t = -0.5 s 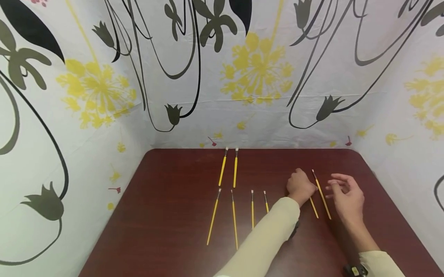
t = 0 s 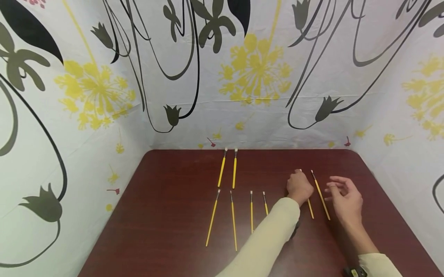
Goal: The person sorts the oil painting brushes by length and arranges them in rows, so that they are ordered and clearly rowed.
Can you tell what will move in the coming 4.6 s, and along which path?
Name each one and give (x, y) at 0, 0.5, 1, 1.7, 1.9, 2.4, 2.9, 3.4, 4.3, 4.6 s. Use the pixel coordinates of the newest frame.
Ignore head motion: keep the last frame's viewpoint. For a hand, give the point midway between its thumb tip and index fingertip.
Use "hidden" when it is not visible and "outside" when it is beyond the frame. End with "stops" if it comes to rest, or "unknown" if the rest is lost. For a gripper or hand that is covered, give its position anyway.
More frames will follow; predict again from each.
long yellow paintbrush: (308, 195) (307, 194) (301, 189) (288, 197) (288, 203) (287, 208) (289, 208) (290, 209) (289, 219) (288, 220)
long yellow paintbrush: (321, 195) (321, 195) (321, 195) (321, 195) (321, 195) (321, 195) (319, 196) (314, 202) (307, 211) (307, 212)
right hand: (336, 181) (334, 181) (332, 181) (322, 187) (322, 187) (323, 186) (320, 186) (314, 190) (307, 199) (306, 200)

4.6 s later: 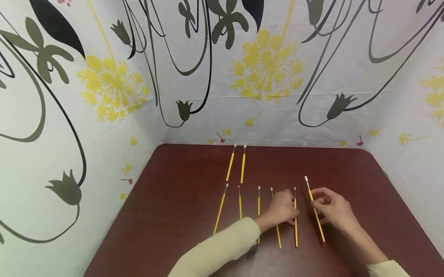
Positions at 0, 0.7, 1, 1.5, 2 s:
long yellow paintbrush: (315, 209) (314, 214) (314, 216) (316, 218) (316, 220)
left hand: (299, 208) (298, 207) (299, 208) (300, 207) (289, 185)
right hand: (315, 198) (314, 204) (315, 206) (318, 208) (317, 209)

